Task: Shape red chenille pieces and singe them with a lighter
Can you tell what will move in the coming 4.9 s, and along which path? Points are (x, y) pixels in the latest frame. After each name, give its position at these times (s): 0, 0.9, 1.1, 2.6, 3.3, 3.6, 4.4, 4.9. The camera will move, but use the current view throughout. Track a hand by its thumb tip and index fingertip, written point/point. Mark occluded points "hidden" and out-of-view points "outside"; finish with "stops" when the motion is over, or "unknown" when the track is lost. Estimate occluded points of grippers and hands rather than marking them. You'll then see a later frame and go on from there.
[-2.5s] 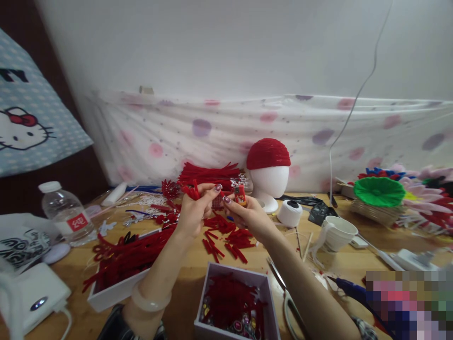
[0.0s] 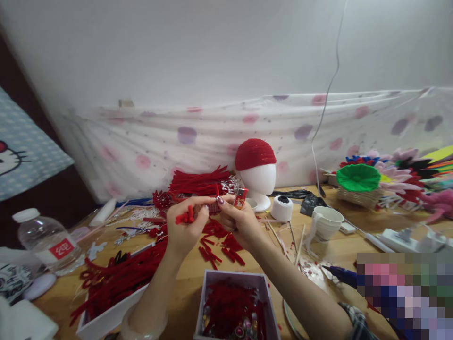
red lighter: (240, 200) (215, 219) (219, 214) (232, 202) (236, 226) (237, 236) (237, 202) (239, 199)
bunch of short red chenille pieces: (185, 216) (172, 203) (170, 202) (195, 203) (195, 205) (195, 203) (203, 211) (201, 209)
short red chenille piece: (217, 194) (207, 201) (206, 201) (219, 204) hidden hidden hidden hidden
left hand: (209, 207)/(214, 202) (206, 190)/(200, 193) (205, 191)/(199, 193) (218, 202)/(218, 213) (215, 205)/(216, 213) (215, 206)/(213, 212) (230, 218)/(221, 214) (228, 213)/(222, 210)
right hand: (219, 200)/(220, 206) (213, 208)/(217, 227) (214, 205)/(218, 224) (224, 215)/(233, 218) (243, 249)/(244, 245) (239, 251)/(246, 250) (218, 210)/(219, 216) (216, 205)/(218, 210)

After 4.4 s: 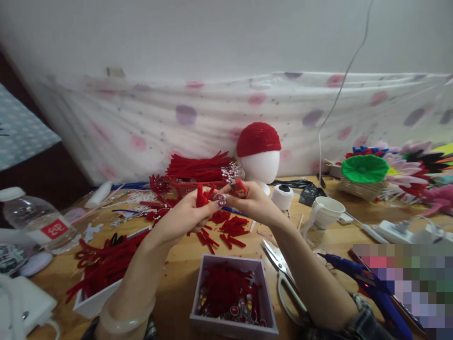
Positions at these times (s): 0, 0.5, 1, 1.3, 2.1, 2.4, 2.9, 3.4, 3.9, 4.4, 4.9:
red lighter: (239, 189) (242, 185) (237, 186) (226, 197) (215, 208) (225, 199) (242, 189) (246, 190) (229, 197) (219, 204) (217, 207)
bunch of short red chenille pieces: (202, 196) (200, 194) (178, 185) (168, 184) (165, 184) (162, 184) (190, 216) (168, 190) (163, 186) stops
short red chenille piece: (224, 192) (219, 188) (217, 183) (209, 182) (203, 185) (205, 183) (207, 182) (210, 176) (205, 184) stops
left hand: (232, 206)/(222, 201) (230, 201)/(222, 196) (215, 185)/(206, 182) (207, 177)/(196, 178) (204, 174)/(196, 178) (205, 176)/(196, 177) (205, 193)/(217, 187) (201, 176)/(197, 173) (208, 179)/(195, 179) (204, 177)/(194, 178) (208, 179)/(196, 180)
right hand: (219, 196)/(219, 202) (216, 191)/(218, 196) (215, 190)/(217, 195) (222, 179)/(219, 209) (212, 196)/(217, 219) (222, 178)/(223, 207) (216, 190)/(215, 196) (216, 189)/(216, 192) (228, 180)/(227, 203) (216, 195)/(217, 213) (214, 193)/(216, 213)

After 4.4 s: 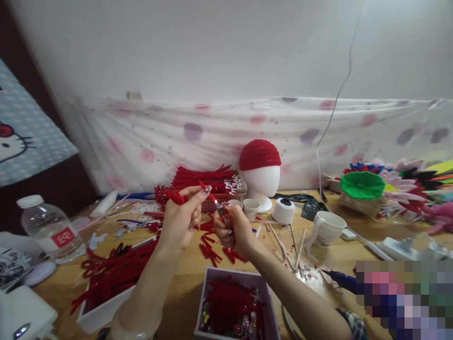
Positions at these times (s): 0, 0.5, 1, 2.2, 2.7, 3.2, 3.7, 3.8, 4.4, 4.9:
red lighter: (224, 215) (222, 219) (247, 197) (245, 200) (253, 194) (247, 197) (232, 210) (232, 210) (222, 213) (222, 215)
bunch of short red chenille pieces: (175, 197) (178, 197) (177, 196) hidden (191, 197) (179, 194) (170, 195) stops
short red chenille piece: hidden hidden hidden (215, 216) (218, 198) (217, 193) (210, 193) stops
left hand: (213, 190)/(202, 190) (216, 191)/(204, 192) (214, 191)/(204, 192) (238, 222)/(216, 232) (219, 194)/(216, 203) (216, 188)/(210, 188) (203, 184)/(199, 183) stops
right hand: (222, 207)/(222, 224) (219, 205)/(221, 225) (246, 182)/(244, 207) (220, 205)/(222, 212) (230, 191)/(231, 198) (224, 195)/(226, 205) (229, 195)/(231, 216) (228, 196)/(230, 216) (220, 201)/(221, 224) (220, 200)/(223, 226)

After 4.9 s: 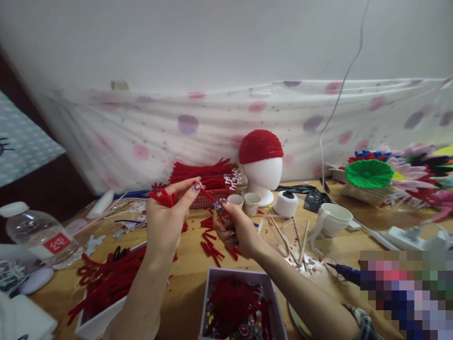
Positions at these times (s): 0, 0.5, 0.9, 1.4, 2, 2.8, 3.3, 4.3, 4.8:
red lighter: (223, 214) (248, 198) (259, 196) (247, 201) (243, 203) (217, 225) (221, 220) (260, 191) (220, 222)
bunch of short red chenille pieces: (163, 197) (164, 199) (194, 204) (190, 200) (186, 206) (164, 199) (167, 199) (183, 199) (167, 200)
short red chenille piece: (207, 195) (213, 190) (229, 196) (220, 200) (216, 198) (204, 198) (207, 198) (216, 203) (208, 200)
left hand: (199, 184)/(197, 178) (204, 183)/(194, 189) (229, 195)/(220, 205) (226, 200)/(220, 206) (215, 192)/(212, 195) (205, 184)/(200, 188) (208, 186)/(203, 189) (223, 197)/(216, 202) (207, 187)/(201, 190)
right hand: (220, 199)/(224, 226) (228, 193)/(225, 195) (235, 191)/(235, 199) (219, 209)/(223, 215) (216, 205)/(225, 222) (211, 210)/(219, 234) (215, 208)/(221, 234) (259, 170)/(257, 201) (216, 206)/(224, 231)

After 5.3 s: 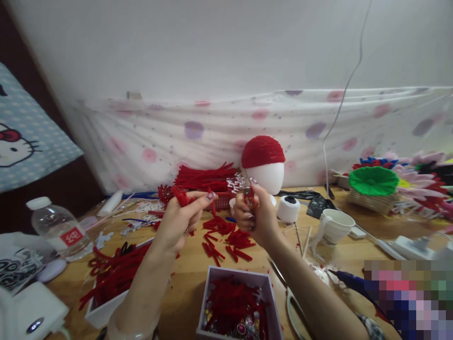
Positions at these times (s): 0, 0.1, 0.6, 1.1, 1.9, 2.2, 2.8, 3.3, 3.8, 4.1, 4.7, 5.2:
red lighter: (249, 196) (258, 192) (246, 197) (255, 191) (242, 202) (240, 204) (223, 218) (219, 221) (223, 217) (237, 207) (249, 202) (246, 209)
bunch of short red chenille pieces: (180, 196) (201, 210) hidden hidden (184, 199) (182, 201) (171, 199) (169, 199) (169, 199) (187, 217) (190, 203) (189, 202)
short red chenille piece: hidden hidden (214, 211) (214, 206) (213, 199) (212, 199) (209, 199) (206, 197) (208, 198) (213, 196) (223, 192) (217, 200)
left hand: (217, 197)/(213, 201) (230, 221)/(225, 222) (231, 213)/(226, 235) (226, 211)/(217, 223) (210, 189)/(206, 196) (207, 186)/(204, 195) (204, 183)/(198, 190) (202, 182)/(197, 190) (202, 183)/(196, 190) (209, 198)/(213, 194) (218, 195)/(219, 196) (217, 197)/(216, 200)
right hand: (247, 179)/(249, 208) (256, 172)/(257, 202) (222, 199)/(222, 205) (232, 189)/(246, 203) (217, 204)/(219, 213) (217, 206)/(222, 218) (220, 205)/(223, 227) (219, 207)/(220, 231) (221, 201)/(222, 228) (229, 191)/(219, 212) (221, 203)/(220, 211) (218, 208)/(219, 216)

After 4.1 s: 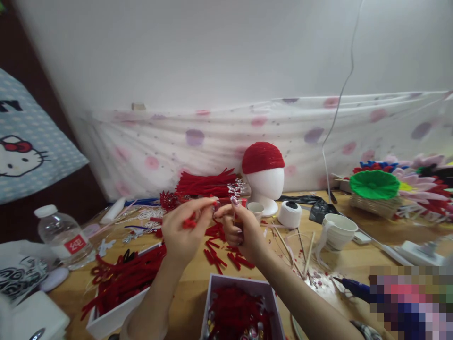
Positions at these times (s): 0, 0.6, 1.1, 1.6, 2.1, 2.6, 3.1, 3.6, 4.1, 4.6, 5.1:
red lighter: (237, 212) (249, 208) (247, 215) (232, 217) (222, 225) (222, 225) (244, 207) (255, 199) (250, 206) (232, 219) (223, 225)
bunch of short red chenille pieces: (189, 223) (192, 210) (190, 209) (176, 206) (180, 207) (179, 206) (198, 223) (208, 232) (195, 209) (183, 204) (182, 205)
short red chenille piece: (214, 202) (223, 199) (218, 206) (211, 205) (212, 205) (212, 204) (215, 207) (220, 209) (224, 212) (214, 205) (214, 206)
left hand: (210, 204)/(213, 200) (219, 202)/(219, 202) (218, 203)/(217, 206) (204, 192)/(202, 196) (206, 194)/(204, 197) (205, 194)/(204, 197) (212, 205)/(217, 200) (224, 219)/(237, 219) (232, 215)/(224, 208) (218, 199)/(202, 200) (214, 195)/(201, 199)
right hand: (229, 198)/(220, 218) (222, 209)/(221, 217) (218, 215)/(220, 222) (228, 201)/(231, 224) (220, 215)/(223, 235) (220, 215)/(223, 237) (236, 196)/(231, 215) (232, 206)/(233, 211) (223, 211)/(225, 221) (227, 202)/(231, 225) (221, 211)/(223, 233)

